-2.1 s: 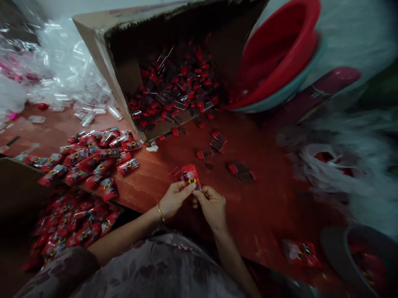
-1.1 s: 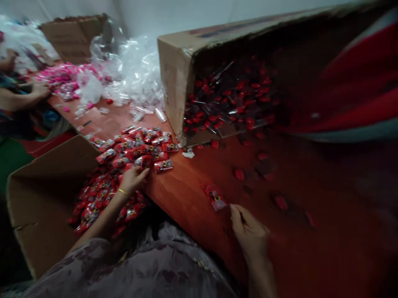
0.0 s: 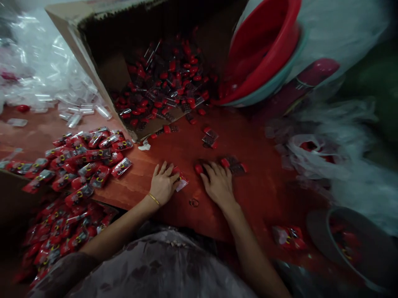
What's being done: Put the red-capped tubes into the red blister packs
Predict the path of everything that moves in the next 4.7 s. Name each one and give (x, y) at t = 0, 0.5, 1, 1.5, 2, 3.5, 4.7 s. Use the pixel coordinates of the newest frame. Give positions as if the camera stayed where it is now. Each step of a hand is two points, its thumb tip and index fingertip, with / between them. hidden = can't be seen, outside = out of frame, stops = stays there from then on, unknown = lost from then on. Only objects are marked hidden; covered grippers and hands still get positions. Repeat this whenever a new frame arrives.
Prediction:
red blister pack: (180, 180) (179, 181) (180, 170) (176, 173) (176, 174) (186, 172) (177, 172)
red-capped tube: (201, 168) (204, 172) (209, 178) (209, 178) (208, 179) (198, 187) (185, 183)
left hand: (180, 182)/(181, 175) (178, 180)/(180, 176) (180, 176)/(180, 168) (180, 177)/(181, 174) (175, 168)/(171, 172) (191, 180)/(191, 178) (184, 175)/(189, 180)
right hand: (203, 172)/(203, 164) (196, 184)/(195, 176) (188, 176)/(183, 179) (184, 177)/(181, 186) (214, 184)/(210, 170) (196, 191)/(192, 195) (184, 186)/(181, 190)

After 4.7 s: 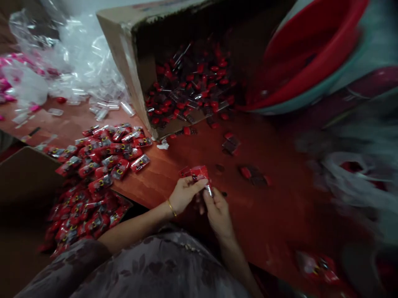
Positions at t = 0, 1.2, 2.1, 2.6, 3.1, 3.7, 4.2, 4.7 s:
red blister pack: (185, 172) (185, 172) (185, 172) (203, 183) (213, 178) (220, 179) (218, 178) (226, 185)
red-capped tube: (261, 180) (246, 181) (233, 181) (238, 183) (240, 180) (235, 180) (240, 189) (230, 202)
red-capped tube: (249, 171) (249, 171) (245, 164) stops
left hand: (207, 179)/(210, 185) (124, 151)/(136, 152) (194, 175)/(190, 164) (195, 179)/(197, 174) (209, 180)/(207, 179) (212, 174)/(203, 175) (209, 170)/(204, 173) (213, 178)/(213, 177)
right hand: (205, 191)/(201, 194) (241, 183)/(251, 175) (228, 186)/(235, 175) (228, 188)/(228, 180) (212, 183)/(206, 190) (227, 176)/(230, 180) (234, 192)/(235, 190) (226, 201)/(220, 202)

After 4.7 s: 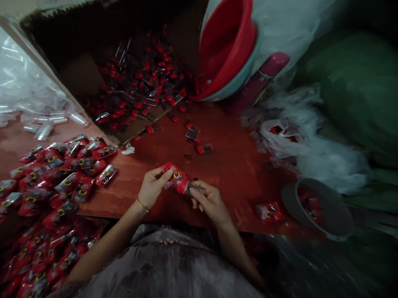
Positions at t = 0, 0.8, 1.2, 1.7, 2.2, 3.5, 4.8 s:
red blister pack: (175, 176) (176, 167) (181, 178) (182, 179) (172, 174) (175, 174) (170, 171)
red-capped tube: (193, 188) (192, 181) (206, 172) (210, 168) hidden (192, 188) (186, 190)
left hand: (174, 171)/(176, 170) (179, 173)/(180, 175) (180, 184)/(173, 189) (180, 184)/(179, 178) (171, 169)/(171, 172) (175, 172)/(175, 173) (185, 178)/(182, 177)
right hand: (190, 188)/(188, 191) (190, 184)/(188, 183) (203, 177)/(205, 168) (188, 180)/(185, 182) (212, 172)/(197, 167) (188, 195)/(188, 194) (182, 195)/(181, 194)

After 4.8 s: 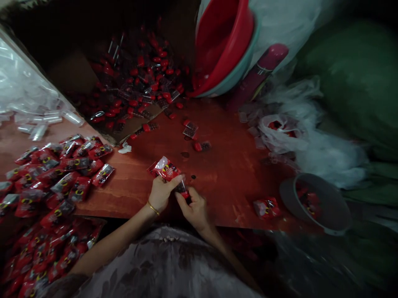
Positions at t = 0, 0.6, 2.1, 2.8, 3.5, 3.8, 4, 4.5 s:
red blister pack: (167, 170) (171, 168) (176, 174) (176, 176) (174, 181) (173, 188) (180, 195) (185, 194)
left hand: (181, 176)/(179, 175) (175, 168)/(177, 182) (181, 173)/(182, 179) (180, 173)/(180, 180) (171, 174)/(179, 185) (170, 191)/(167, 186) (176, 203)/(180, 192) (187, 195)/(189, 193)
right hand: (179, 194)/(178, 192) (180, 193)/(179, 195) (184, 188)/(185, 186) (183, 188)/(186, 180) (176, 188)/(174, 178) (179, 191)/(175, 187) (185, 197)/(178, 193) (189, 192)/(182, 185)

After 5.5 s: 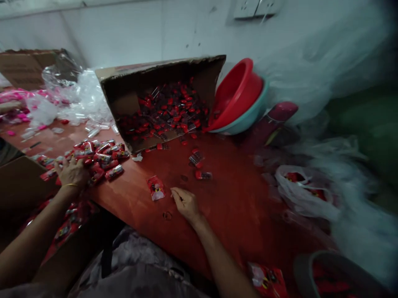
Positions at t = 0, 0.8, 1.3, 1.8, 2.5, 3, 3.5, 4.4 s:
red blister pack: (156, 188) (156, 188) (156, 188) (156, 188) (156, 188) (156, 188) (156, 188) (159, 178)
red-capped tube: hidden (168, 155) hidden hidden hidden (161, 149) stops
bunch of red-capped tubes: hidden hidden (158, 111) (175, 120) (185, 145) (180, 149) (172, 145) (172, 145)
left hand: (89, 161)/(85, 158) (166, 163)/(167, 153) (152, 155)/(155, 150) (160, 163)/(165, 159) (161, 161)/(164, 157) (143, 167)/(144, 167) (136, 155)/(137, 155) (156, 179)/(158, 177)
right hand: (174, 192)/(168, 191) (177, 187)/(172, 186) (141, 127)/(149, 117) (150, 128)/(155, 127) (179, 152)/(182, 146) (181, 176)/(183, 166) (178, 180)/(178, 175) (158, 180)/(159, 179)

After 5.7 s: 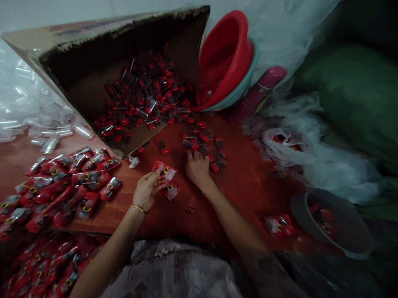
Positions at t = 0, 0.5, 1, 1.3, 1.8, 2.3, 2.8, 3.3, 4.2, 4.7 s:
red blister pack: (164, 171) (169, 177) (173, 183) (175, 179) (168, 177) (157, 179) hidden hidden hidden hidden
red blister pack: (171, 191) (171, 191) (171, 191) (171, 191) (171, 191) (171, 191) (171, 191) (169, 188) (171, 182) (164, 179)
red-capped tube: (195, 152) (197, 185) (190, 194) (186, 192) (178, 186) (165, 184) hidden hidden hidden hidden
red-capped tube: hidden (196, 170) (196, 170) (196, 170) (196, 170) (196, 170) (196, 170) (196, 170) (196, 170) (194, 186)
left hand: (163, 169)/(160, 173) (168, 172)/(165, 178) (171, 179)/(170, 181) (180, 185)/(177, 181) (179, 182)/(177, 185) (166, 184)/(164, 187) (144, 178)/(142, 174) (171, 188)/(171, 182) (174, 180)/(173, 179) (167, 176)/(164, 180)
right hand: (187, 160)/(188, 151) (203, 188)/(199, 182) (195, 195)/(190, 192) (192, 192)/(186, 190) (184, 188)/(180, 187) (165, 188)/(169, 189) (196, 175)/(199, 167) (192, 175)/(193, 169) (186, 179)/(183, 185) (194, 191)/(192, 189)

